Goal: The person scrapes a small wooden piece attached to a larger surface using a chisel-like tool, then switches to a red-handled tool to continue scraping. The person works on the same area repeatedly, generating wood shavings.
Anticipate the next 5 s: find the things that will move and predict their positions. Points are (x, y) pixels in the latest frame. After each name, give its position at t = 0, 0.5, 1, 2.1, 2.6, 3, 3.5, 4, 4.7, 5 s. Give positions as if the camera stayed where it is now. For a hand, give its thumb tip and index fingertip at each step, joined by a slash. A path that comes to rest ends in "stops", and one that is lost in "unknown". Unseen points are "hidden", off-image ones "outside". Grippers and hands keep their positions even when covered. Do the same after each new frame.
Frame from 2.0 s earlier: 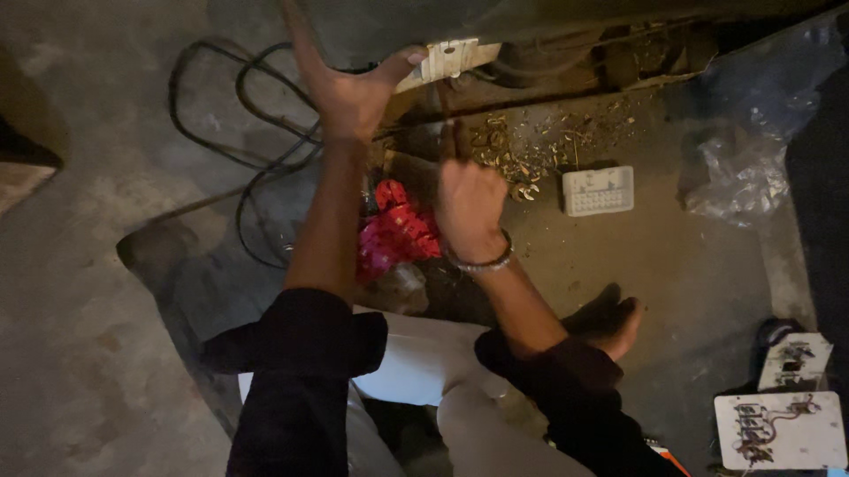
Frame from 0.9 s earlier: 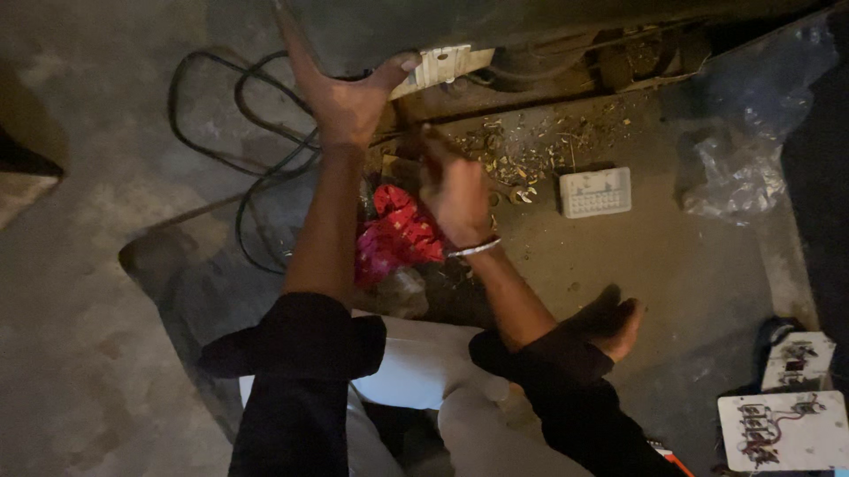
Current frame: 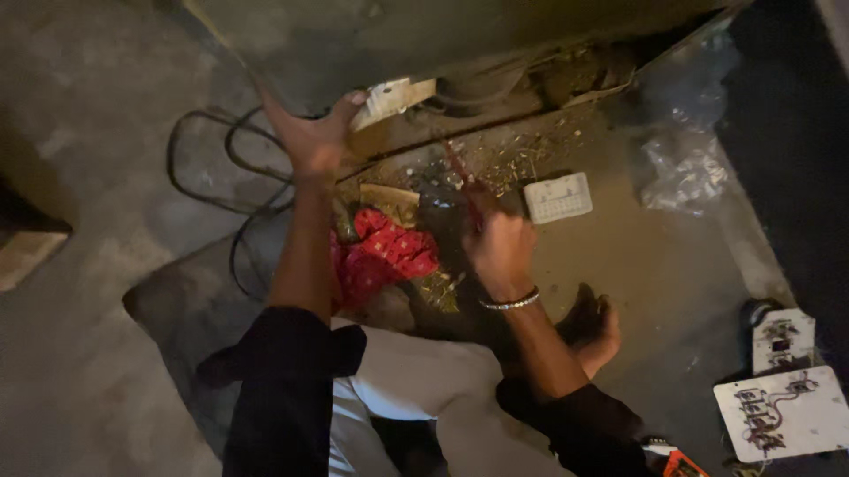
red-handled screwdriver: (466, 182) (477, 174) (471, 168) (506, 162) (490, 149) (490, 154) (489, 177) (595, 227) (585, 190) (553, 233)
left hand: (362, 95)/(269, 62) (394, 120)/(325, 121) (445, 168)/(403, 146) (469, 201)/(444, 159) (477, 182)/(433, 144) (485, 181)/(444, 142) (489, 194)/(491, 151) (491, 210)/(497, 144) (498, 201)/(512, 143) (490, 204)/(506, 141)
right hand: (472, 220)/(471, 191) (495, 204)/(495, 201) (491, 202)/(490, 194) (524, 192)/(525, 189) (504, 175)/(506, 168) (489, 190)/(496, 188) (501, 211)/(505, 204) (593, 261)/(603, 237) (586, 217)/(570, 211) (556, 265)/(552, 237)

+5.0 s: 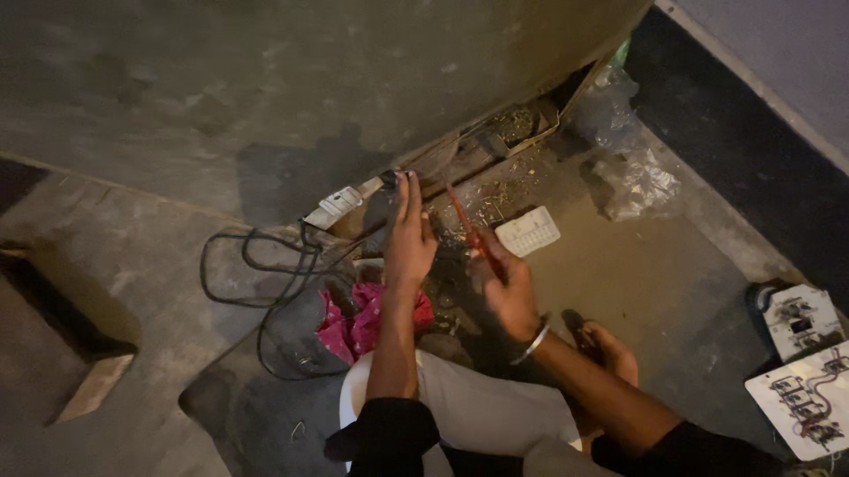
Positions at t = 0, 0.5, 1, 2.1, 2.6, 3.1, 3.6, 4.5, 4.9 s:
red-handled screwdriver: (468, 228) (480, 201) (465, 214) (479, 182) (478, 218) (482, 208) (496, 158) (493, 184) (450, 259)
right hand: (478, 251)/(474, 232) (480, 231)/(485, 205) (464, 236)/(470, 217) (483, 211)/(482, 188) (473, 242)/(483, 219) (488, 228)/(489, 220) (497, 175)/(494, 165) (496, 204)/(493, 195) (454, 275)/(456, 262)

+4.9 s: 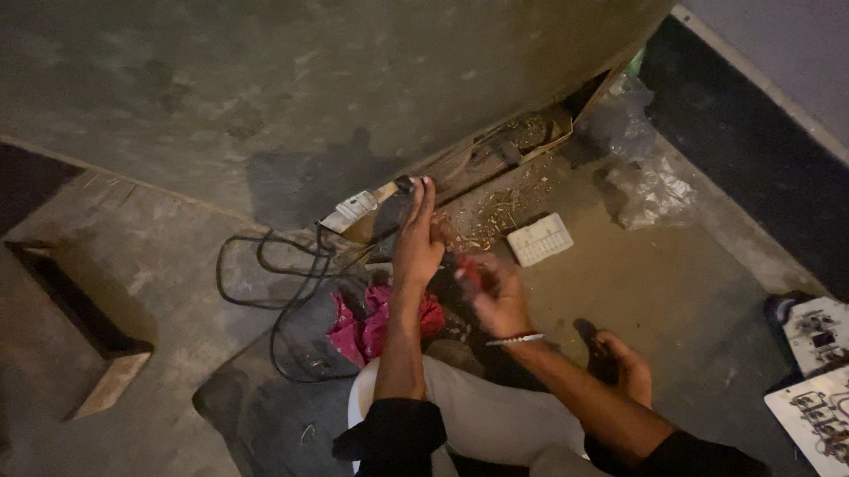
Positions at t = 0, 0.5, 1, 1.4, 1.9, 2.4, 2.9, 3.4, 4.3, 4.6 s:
red-handled screwdriver: (460, 261) (495, 215) (472, 241) (437, 210) (531, 237) (524, 203) (520, 189) (534, 203) (553, 145) (564, 143)
left hand: (432, 231)/(426, 174) (417, 231)/(415, 199) (388, 229)/(391, 216) (390, 224)/(392, 212) (442, 224)/(434, 197) (437, 193)/(465, 161) (479, 162)/(470, 140) (465, 174)/(473, 157) (468, 155)/(469, 135) (466, 164)/(469, 146)
right hand: (465, 277)/(467, 264) (497, 238)/(501, 230) (482, 267)/(480, 240) (470, 245)/(454, 216) (537, 261)/(541, 232) (535, 235)/(527, 207) (528, 224)/(525, 201) (545, 237)/(543, 209) (556, 161)/(560, 152) (559, 160)/(558, 151)

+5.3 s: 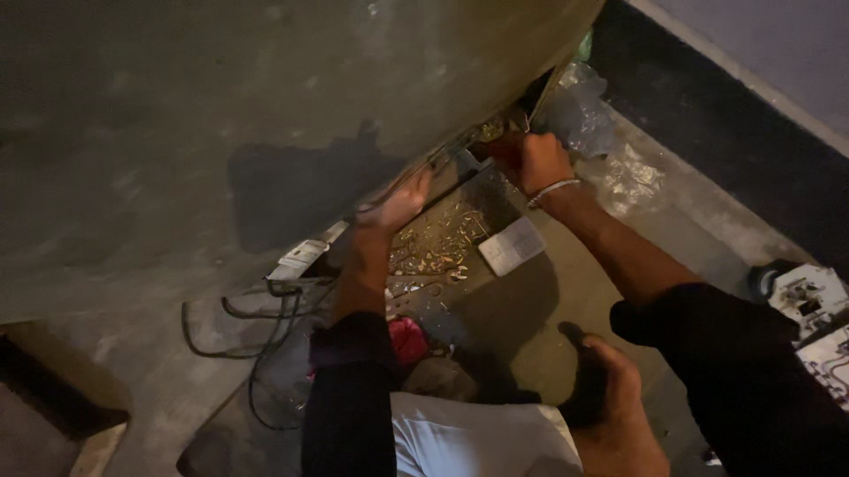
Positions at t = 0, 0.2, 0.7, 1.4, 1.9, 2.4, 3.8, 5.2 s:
red-handled screwdriver: (491, 148) (509, 140) (499, 145) (497, 148) (490, 143) (486, 152) (496, 141) (512, 143)
left hand: (418, 175)/(418, 157) (415, 177)/(418, 159) (418, 175)/(416, 155) (414, 178)/(415, 159) (420, 178)/(421, 157) (422, 181)/(422, 163) (401, 187)/(414, 164) (419, 176)/(417, 160)
right hand: (501, 157)/(493, 144) (503, 157)/(500, 145) (502, 153)/(505, 143) (500, 154)/(511, 145) (493, 148)/(503, 133) (496, 159)/(508, 152) (506, 146)/(512, 139) (515, 150)/(526, 144)

